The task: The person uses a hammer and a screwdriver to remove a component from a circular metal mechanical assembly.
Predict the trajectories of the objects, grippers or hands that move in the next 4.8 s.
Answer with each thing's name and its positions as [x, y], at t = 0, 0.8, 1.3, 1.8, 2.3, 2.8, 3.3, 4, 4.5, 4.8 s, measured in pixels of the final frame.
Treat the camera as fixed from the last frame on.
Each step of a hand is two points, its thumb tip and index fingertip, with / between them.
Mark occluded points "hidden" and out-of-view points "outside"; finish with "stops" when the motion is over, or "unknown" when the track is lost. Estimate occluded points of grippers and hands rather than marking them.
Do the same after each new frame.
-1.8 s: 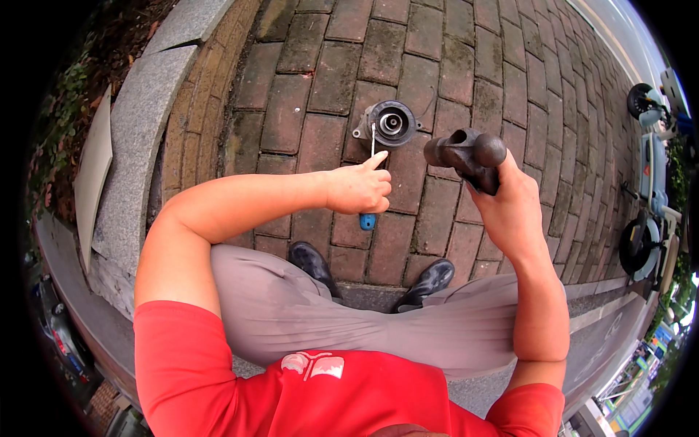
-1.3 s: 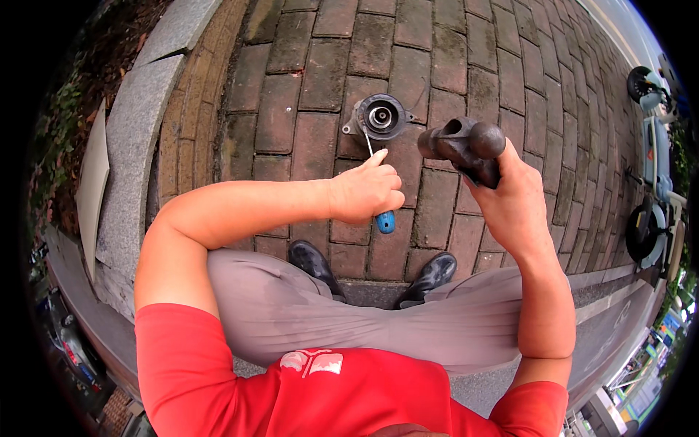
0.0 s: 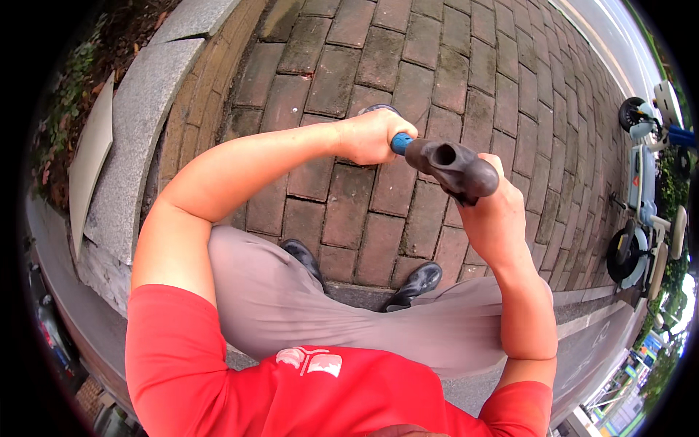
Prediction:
blue-handled screwdriver: [398, 141] [318, 55] [346, 89] [348, 88] [352, 88] [368, 92] [369, 80] [364, 83] [362, 95] [363, 93]
ball-peen hammer: [461, 178] [405, 143] [405, 143] [406, 139] [405, 139] [405, 139] [404, 139] [405, 137] [498, 102] [488, 96]
left hand: [395, 151]/[399, 148] [336, 72]/[337, 68] [351, 109]/[358, 96] [352, 110]/[358, 94] [361, 108]/[364, 98] [378, 106]/[377, 105] [375, 102]/[371, 100] [349, 109]/[356, 113] stops
right hand: [465, 188]/[481, 161] [418, 151]/[420, 142] [422, 149]/[422, 140] [423, 147]/[422, 139] [423, 146]/[421, 140] [423, 147]/[422, 140] [423, 148]/[421, 139] [417, 150]/[421, 138] [481, 115]/[499, 98] [482, 121]/[493, 100]

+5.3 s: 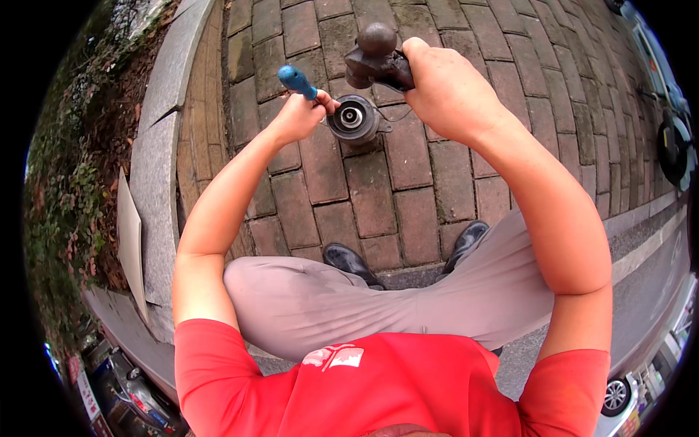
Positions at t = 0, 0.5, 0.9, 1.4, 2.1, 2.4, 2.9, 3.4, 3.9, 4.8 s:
blue-handled screwdriver: [306, 90] [293, 94] [303, 90] [314, 86] [304, 100] [316, 102] [315, 95] [295, 85] [299, 72] [240, 27]
ball-peen hammer: [395, 71] [384, 116] [385, 115] [384, 113] [323, 75] [317, 76] [317, 54] [382, 67] [385, 118] [382, 113]
left hand: [323, 109]/[330, 110] [322, 109]/[328, 107] [325, 107]/[331, 104] [325, 105]/[331, 105] [323, 103]/[331, 97] [330, 101]/[334, 98] [324, 103]/[332, 100] [321, 103]/[328, 101] [324, 95]/[327, 76] [220, 14]/outside
right hand: [422, 80]/[419, 68] [408, 121]/[405, 111] [409, 120]/[406, 111] [408, 118]/[406, 108] [354, 79]/[351, 60] [344, 93]/[348, 64] [345, 72]/[352, 41] [409, 76]/[406, 65] [411, 123]/[406, 112] [402, 119]/[401, 110]

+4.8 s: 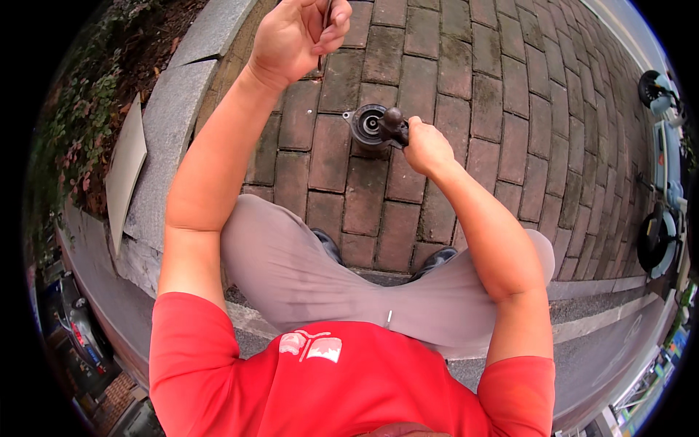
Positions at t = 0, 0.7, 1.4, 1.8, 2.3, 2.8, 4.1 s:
blue-handled screwdriver: [325, 22] [340, 61] [346, 78] [343, 85] [349, 93] [359, 102] [354, 100]
ball-peen hammer: [400, 131] [511, 127] [465, 122] [462, 120] [460, 120] [458, 121] [447, 101]
left hand: [316, 4]/outside [357, 67]/[357, 61] [364, 82]/[350, 69] [367, 90]/[352, 85] [371, 97]/[361, 92] [376, 107]/[368, 99] [373, 104]/[365, 101]
right hand: [415, 142]/[417, 134] [483, 128]/[496, 132] [447, 134]/[456, 117] [445, 132]/[455, 119] [442, 135]/[454, 108] [441, 133]/[453, 103] [454, 117]/[462, 99]

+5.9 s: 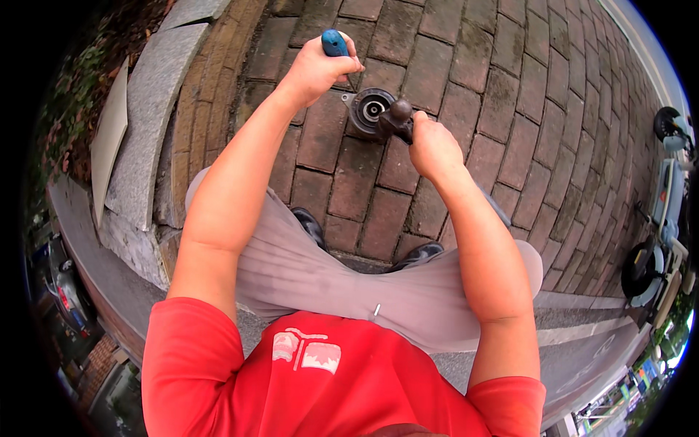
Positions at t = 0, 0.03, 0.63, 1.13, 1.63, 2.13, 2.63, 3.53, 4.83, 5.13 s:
blue-handled screwdriver: [340, 55] [341, 55] [353, 62] [355, 60] [353, 52] [354, 50] [353, 50] [376, 61] [389, 144] [314, 43]
ball-peen hammer: [405, 128] [406, 128] [403, 127] [407, 127] [412, 130] [412, 130] [411, 127] [385, 17] [431, 122] [426, 119]
left hand: [357, 64]/[354, 56] [358, 65]/[354, 57] [368, 74]/[368, 68] [368, 80]/[369, 63] [380, 60]/[371, 54] [378, 57]/[370, 51] [378, 57]/[367, 51] [390, 70]/[380, 68] [391, 145]/[396, 138] [344, 43]/[335, 41]
right hand: [423, 137]/[423, 131] [423, 137]/[423, 131] [422, 141]/[422, 130] [424, 140]/[424, 130] [427, 141]/[425, 129] [426, 141]/[425, 128] [427, 139]/[425, 127] [407, 29]/outside [430, 135]/[439, 118] [425, 135]/[437, 115]

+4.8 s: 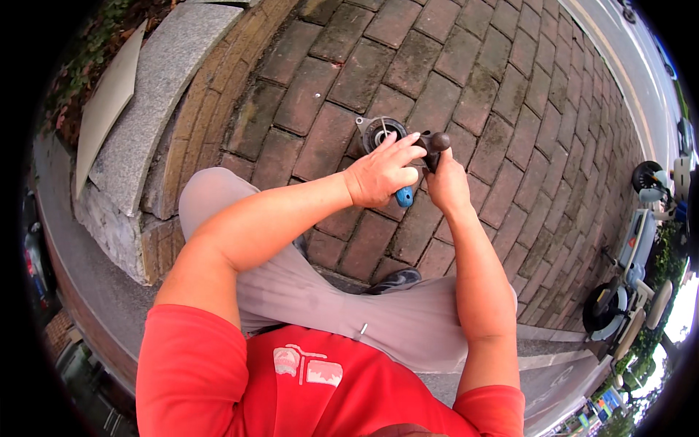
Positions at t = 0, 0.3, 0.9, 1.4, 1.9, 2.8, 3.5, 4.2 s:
blue-handled screwdriver: [398, 175] [352, 63] [378, 93] [378, 102] [381, 110] hidden [378, 98] [383, 108]
ball-peen hammer: [434, 158] [429, 155] [426, 152] [426, 151] [426, 151] [448, 166] [411, 161] [410, 158]
left hand: [398, 175]/[406, 170] [380, 71]/[372, 67] [407, 108]/[401, 103] [404, 115]/[397, 111] [406, 124]/[397, 119] [415, 136]/[418, 123] [403, 112]/[394, 109] [407, 124]/[398, 119]
right hand: [430, 170]/[441, 156] [426, 170]/[440, 153] [429, 168]/[439, 156] [431, 167]/[438, 155] [433, 167]/[438, 155] [457, 178]/[474, 148] [427, 170]/[428, 162] [424, 166]/[426, 161]

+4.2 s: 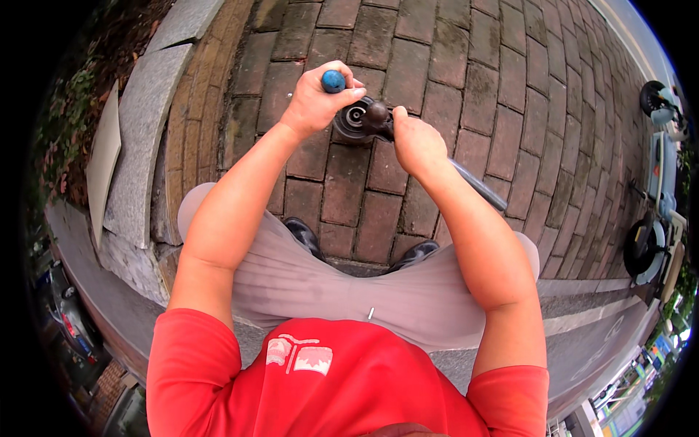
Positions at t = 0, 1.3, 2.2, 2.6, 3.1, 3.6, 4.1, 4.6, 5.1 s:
blue-handled screwdriver: [333, 84] [337, 81] [305, 64] [337, 74] [328, 68] [339, 88] [340, 66] [337, 58] [340, 63]
ball-peen hammer: [387, 127] [403, 121] [386, 124] stops
left hand: [362, 92]/[352, 90] [363, 88]/[352, 86] [318, 51]/[313, 50] [355, 95]/[351, 86] [351, 76]/[344, 72] [353, 111]/[351, 101] [357, 80]/[356, 66] [352, 71]/[352, 50] [356, 81]/[356, 70]
right hand: [403, 130]/[405, 124] [423, 129]/[422, 117] [405, 126]/[405, 121] stops

